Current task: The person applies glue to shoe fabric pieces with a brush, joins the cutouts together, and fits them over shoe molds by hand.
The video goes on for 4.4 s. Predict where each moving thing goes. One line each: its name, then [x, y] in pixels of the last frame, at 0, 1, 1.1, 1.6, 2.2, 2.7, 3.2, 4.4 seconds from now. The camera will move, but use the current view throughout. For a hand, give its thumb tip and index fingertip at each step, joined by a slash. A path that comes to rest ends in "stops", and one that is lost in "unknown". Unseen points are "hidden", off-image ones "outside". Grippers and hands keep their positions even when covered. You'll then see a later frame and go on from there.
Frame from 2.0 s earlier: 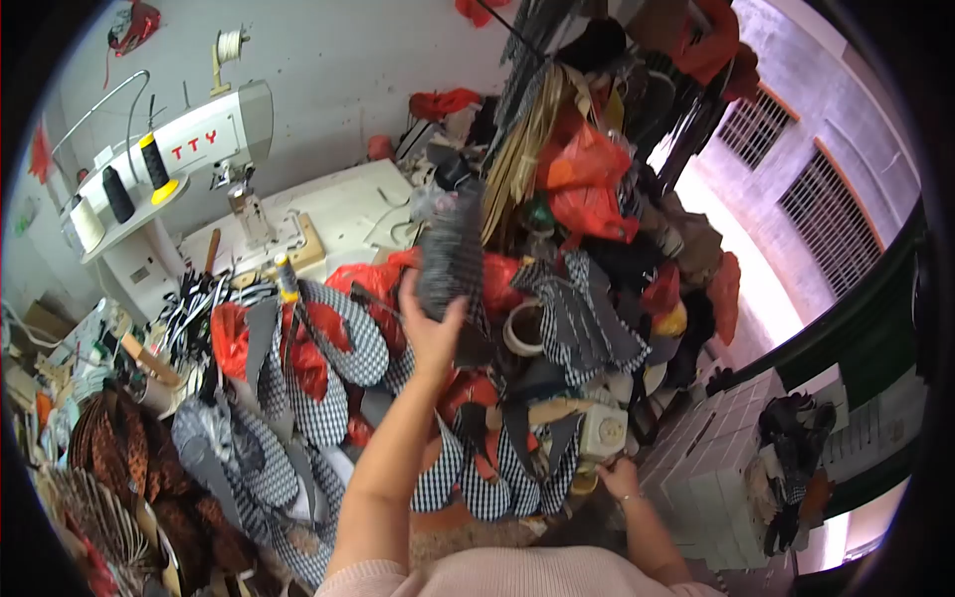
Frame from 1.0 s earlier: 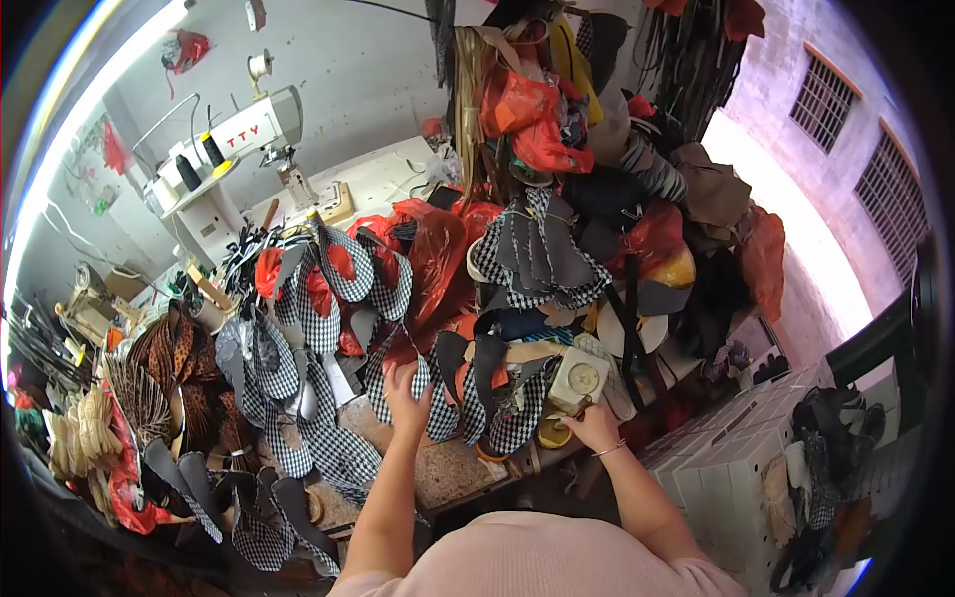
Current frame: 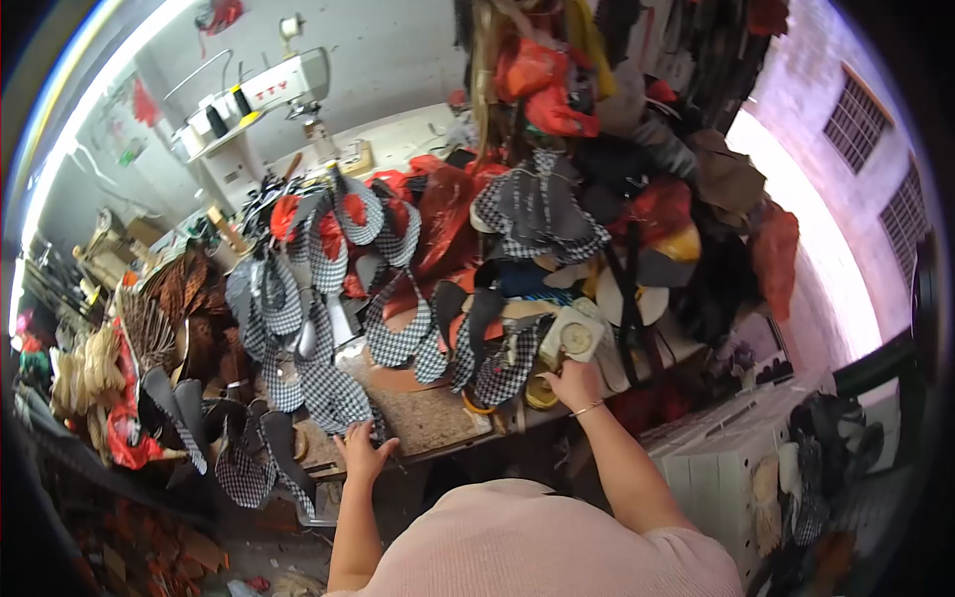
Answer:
cream plastic glue pot: [567, 345] [562, 364] [562, 369] [560, 363] [571, 355] stops
wooden glue brush: hidden [563, 365] [563, 365] [581, 344] [594, 336] [593, 334] [590, 332] [585, 336]
white plastic mallet: hidden hidden hidden hidden [512, 413] [512, 343] [506, 350] [494, 349]
grey and gingham shoe upper: [507, 366] [510, 346] [521, 342] [534, 326] [548, 316] stops
left hand: [396, 444]/[373, 426] [510, 402]/[512, 381] [507, 397]/[509, 378] [513, 366]/[518, 361] [530, 381]/[521, 378] [512, 357]/[507, 357] [506, 364]/[504, 366] [494, 364]/[491, 363]
right hand: [547, 376]/[564, 375] [579, 361]/[549, 345] [591, 365]/[561, 345] [599, 379]/[582, 324] [604, 375]/[596, 317] [604, 373]/[595, 320] stops

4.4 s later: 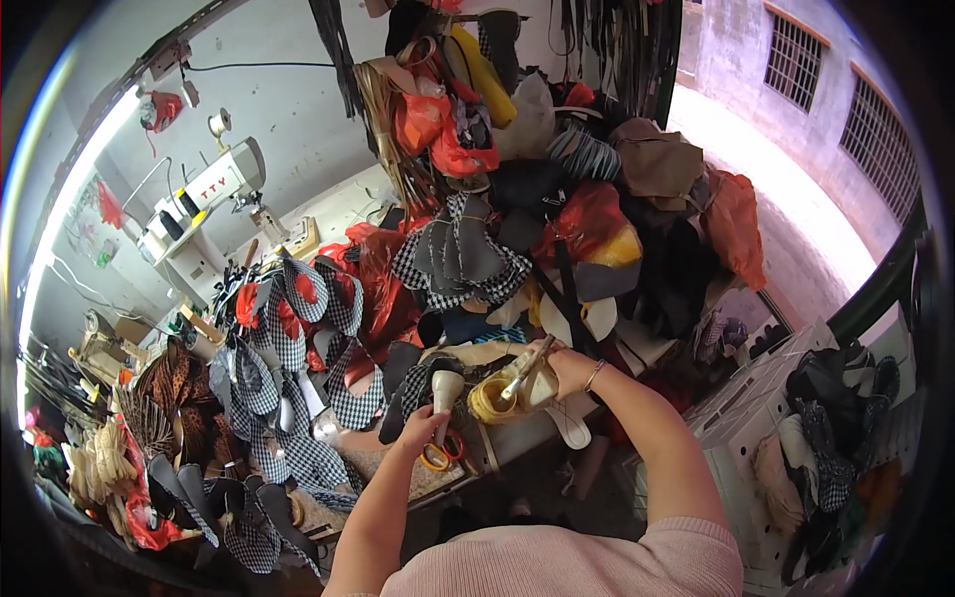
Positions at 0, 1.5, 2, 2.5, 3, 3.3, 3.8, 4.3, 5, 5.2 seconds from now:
cream plastic glue pot: [513, 391] [527, 378] stops
white plastic mallet: [445, 398] [460, 361] [482, 320] [568, 307] [499, 397] [499, 410] hidden hidden hidden hidden
grey and gingham shoe upper: [418, 388] [395, 382] [377, 360] [371, 363] [352, 394] [329, 405] [298, 462] [257, 539] [271, 506] [315, 426]
left hand: [446, 413]/[447, 411] [446, 397]/[441, 381] [425, 374]/[413, 368] [417, 382]/[410, 386] [414, 391]/[408, 404] [414, 397]/[411, 408] [456, 474]/[440, 469] [364, 469]/[379, 460] [353, 474]/[365, 463] [365, 485]/[374, 476]
right hand: [550, 400]/[533, 354] [447, 388]/[437, 376] [490, 318]/[495, 303] [587, 297]/[595, 289] [491, 406]/[500, 389] [492, 419]/[498, 403] [429, 434]/[429, 419] [448, 475]/[429, 470] [420, 438]/[404, 430] [428, 365]/[417, 357]

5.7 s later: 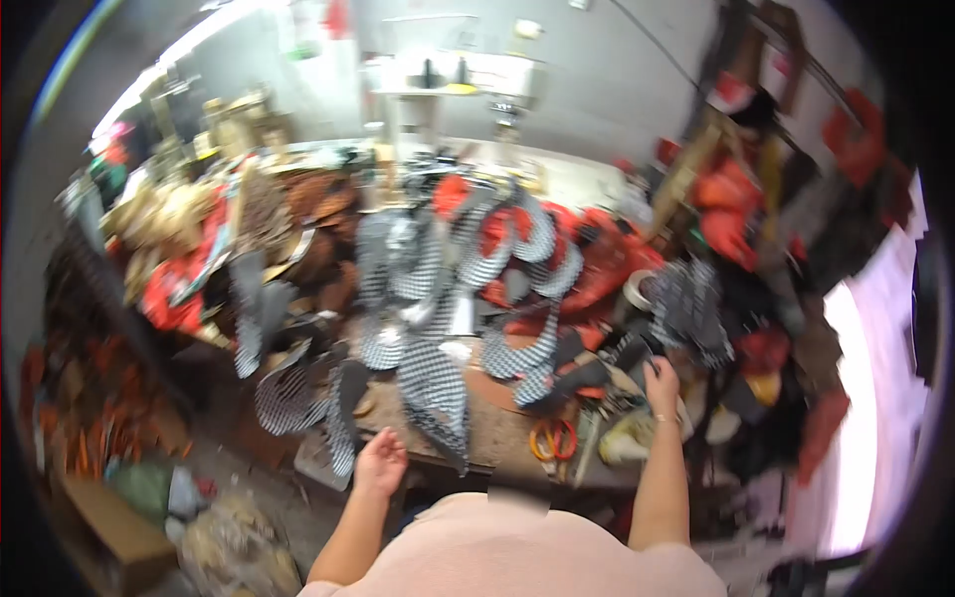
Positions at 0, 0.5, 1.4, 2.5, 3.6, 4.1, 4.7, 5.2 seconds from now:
stack of gingham shoe cutouts: [434, 397] [434, 397] [434, 397] [434, 397] [421, 383] [412, 387] [488, 407] [512, 393]
grey and gingham shoe upper: [633, 358] [641, 368] [823, 318] hidden hidden hidden hidden hidden
grey and gingham shoe upper: [561, 376] [561, 376] [611, 372] [706, 308] stops
looped gingham shoe upper: [516, 351] [516, 351] [516, 351] [516, 351] [706, 299] [756, 321] [759, 328] [759, 328]
left hand: [383, 432]/[388, 432] [444, 393]/[451, 393] [599, 355]/[601, 345] [651, 365]/[642, 340] [454, 419]/[451, 410] [453, 426]/[435, 423] [490, 399]/[496, 400] [547, 408]/[542, 380]
right hand: [646, 366]/[651, 360] [653, 378]/[659, 376] [819, 334]/[823, 330] [760, 338]/[763, 332] [746, 313]/[746, 289] [757, 306]/[770, 292] [508, 425]/[522, 389] [582, 444]/[583, 441]

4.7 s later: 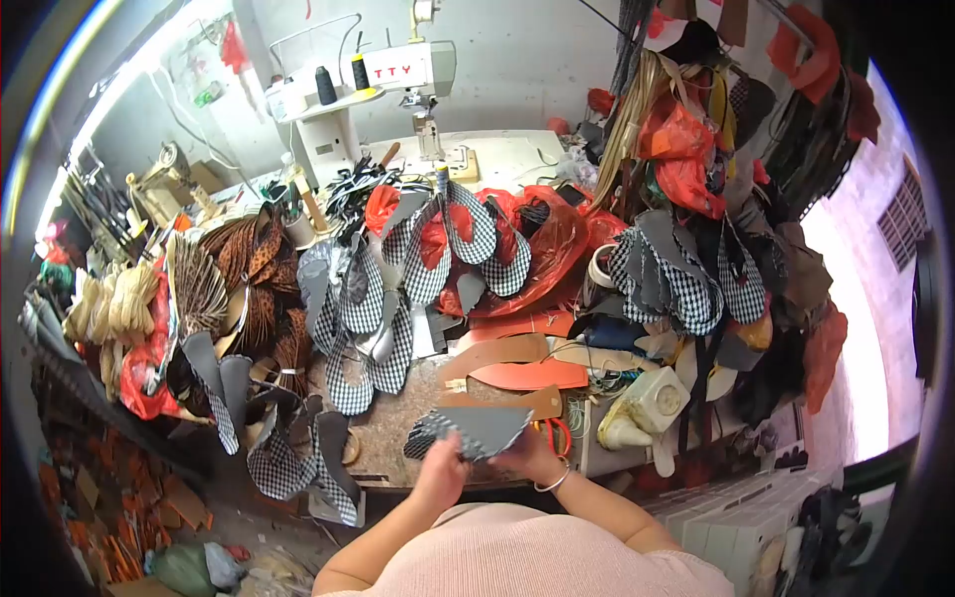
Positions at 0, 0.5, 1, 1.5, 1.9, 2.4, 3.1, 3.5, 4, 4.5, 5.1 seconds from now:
white plastic mallet: [624, 433] [624, 433] [647, 453] [636, 450] [643, 468] [688, 480] [676, 429] [666, 395] stops
stack of gingham shoe cutouts: [469, 433] [492, 407] [483, 408] [483, 408] [483, 408] [483, 408] [483, 408] [483, 408] [486, 407] [494, 414] [524, 414]
grey-backed gingham cutout: hidden hidden hidden hidden hidden hidden hidden hidden hidden [436, 428] [501, 466]
left hand: [463, 437]/[471, 432] [528, 423]/[516, 393] [596, 458]/[596, 428] [665, 405]/[669, 382] [680, 424]/[681, 394] [647, 400]/[648, 389] [640, 452]/[633, 440] [631, 451]/[628, 435] [496, 398]/[500, 398] [433, 436]/[437, 421] [421, 443]/[517, 419]
right hand: [489, 459]/[494, 415] [574, 449]/[575, 442] [644, 445]/[647, 448] [623, 447]/[631, 446] [639, 481]/[646, 480] [715, 474]/[709, 475] [700, 407]/[691, 411] [664, 388]/[670, 384] [568, 460]/[573, 448] [515, 427]/[528, 396] [642, 442]/[651, 439]

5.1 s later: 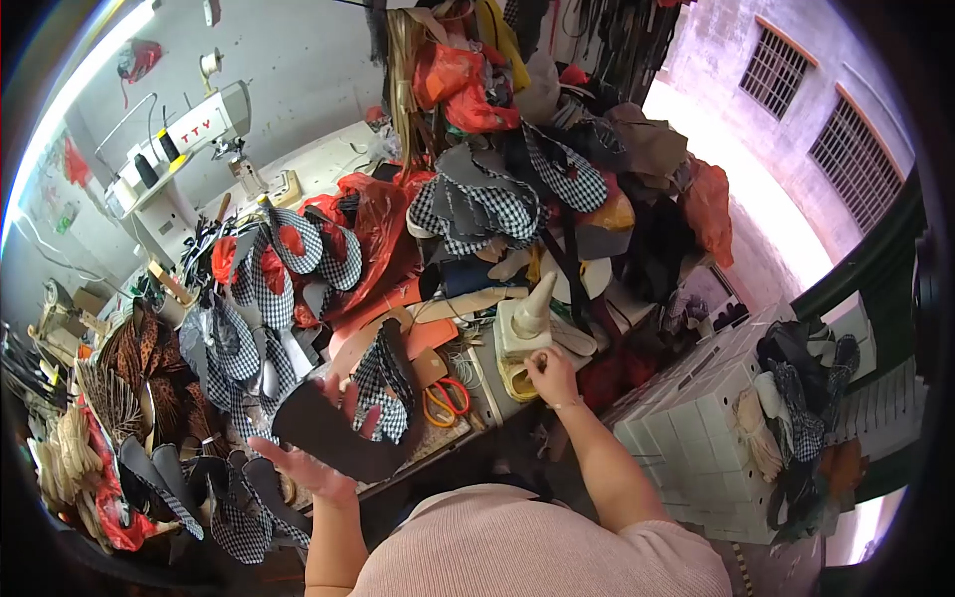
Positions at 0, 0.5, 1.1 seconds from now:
wooden glue brush: [528, 372] [569, 408] [605, 380]
grey-backed gingham cutout: [331, 433] [371, 404] [426, 400]
left hand: [258, 435]/[319, 384] [359, 410]/[364, 384] [436, 404]/[422, 387]
right hand: [527, 363]/[536, 357] [569, 415]/[577, 406] [616, 367]/[609, 374]

